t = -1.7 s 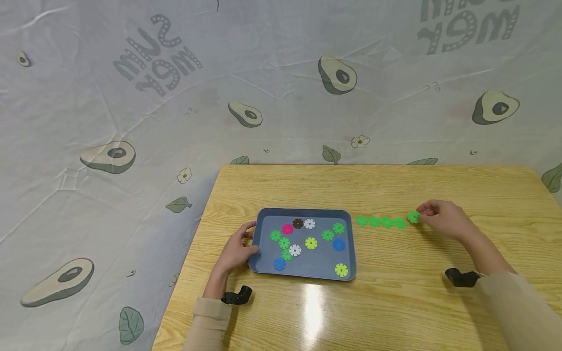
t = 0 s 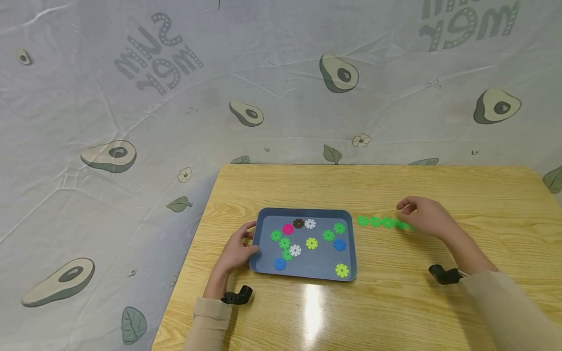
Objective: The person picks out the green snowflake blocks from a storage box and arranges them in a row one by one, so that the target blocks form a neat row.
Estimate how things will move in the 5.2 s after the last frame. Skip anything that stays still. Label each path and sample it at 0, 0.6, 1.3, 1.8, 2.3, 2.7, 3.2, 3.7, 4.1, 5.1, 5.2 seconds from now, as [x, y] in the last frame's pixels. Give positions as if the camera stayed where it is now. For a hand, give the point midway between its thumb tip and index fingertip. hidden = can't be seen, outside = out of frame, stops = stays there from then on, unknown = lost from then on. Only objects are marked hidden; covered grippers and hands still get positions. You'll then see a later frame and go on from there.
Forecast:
green snowflake block: [328, 235] [328, 235] [328, 235] [328, 236] [327, 238] [326, 237] [331, 229] [356, 213] [391, 209] [428, 224] [428, 224]
right hand: [401, 213] [364, 213] [332, 231] [329, 236] [334, 239] [333, 237] [336, 228] [360, 214] [394, 209] [433, 221] [433, 222]

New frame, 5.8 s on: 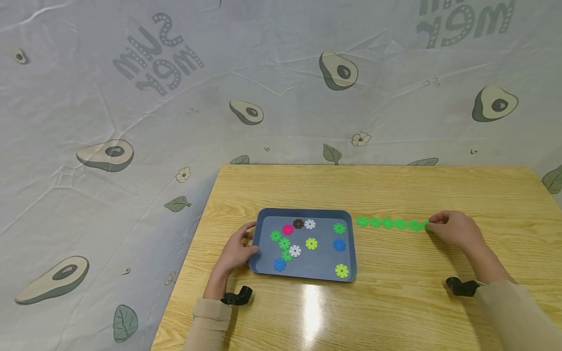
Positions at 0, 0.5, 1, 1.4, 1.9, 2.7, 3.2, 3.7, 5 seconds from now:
green snowflake block: [339, 228] [339, 228] [339, 228] [339, 228] [339, 228] [337, 231] [339, 231] [341, 234] [400, 209]
right hand: [435, 224] [421, 216] [387, 211] [356, 217] [340, 226] [340, 232] [344, 231] [346, 232] [406, 206]

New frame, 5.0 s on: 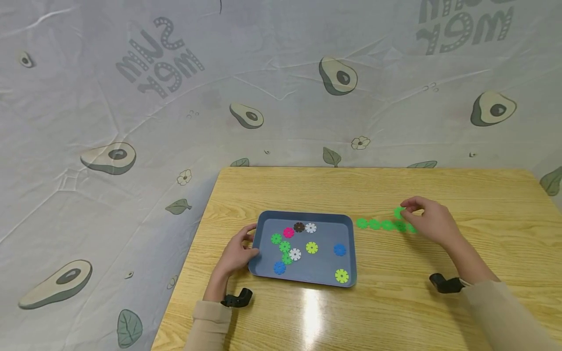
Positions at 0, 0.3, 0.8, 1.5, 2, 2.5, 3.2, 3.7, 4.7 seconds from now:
green snowflake block: [400, 213] [422, 217] [441, 226] [442, 229] stops
right hand: [405, 209] [427, 213] [448, 223] [449, 224] [425, 217] [385, 215] [325, 222] [297, 228] [280, 237]

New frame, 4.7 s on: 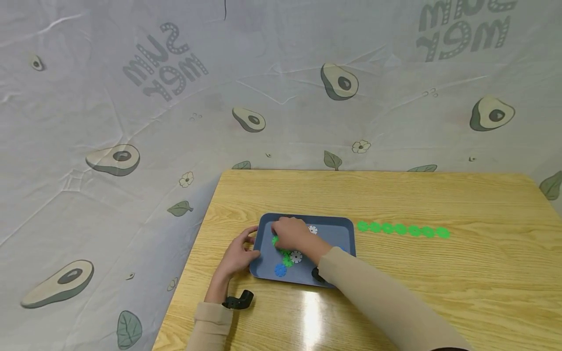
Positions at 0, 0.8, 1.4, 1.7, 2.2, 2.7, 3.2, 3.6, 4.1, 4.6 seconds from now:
green snowflake block: [277, 241] [275, 241] [285, 234] [295, 232] [309, 226] [341, 221] [383, 215] [416, 217] [447, 225] [456, 231]
right hand: [280, 239] [280, 241] [289, 234] [299, 232] [315, 226] [347, 221] [388, 214] [420, 214] [454, 221] [464, 230]

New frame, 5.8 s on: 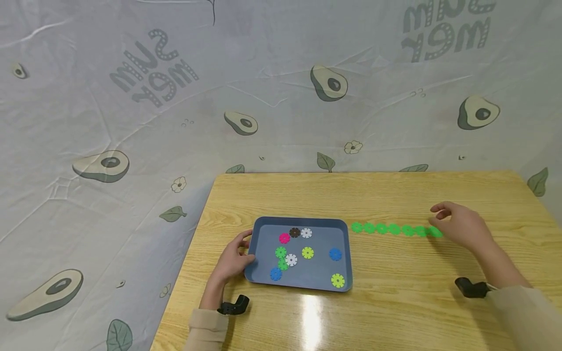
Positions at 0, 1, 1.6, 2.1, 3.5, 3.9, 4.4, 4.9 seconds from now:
green snowflake block: [281, 253] [281, 253] [281, 253] [281, 253] [279, 253] [281, 249] [295, 237] [325, 226]
right hand: [434, 215] [339, 218] [300, 231] [285, 242] [285, 252] [286, 249] [302, 236] [332, 224]

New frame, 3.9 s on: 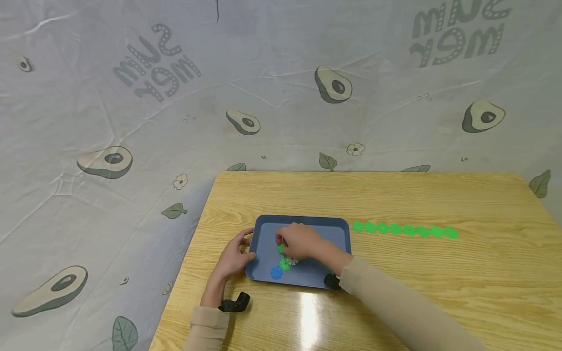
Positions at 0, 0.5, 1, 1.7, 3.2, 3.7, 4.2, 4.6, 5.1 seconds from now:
green snowflake block: [282, 249] [296, 237] [326, 226] [380, 215] [463, 224] [462, 228] [462, 232] hidden hidden
right hand: [286, 248] [303, 236] [333, 224] [385, 213] [471, 221] unknown

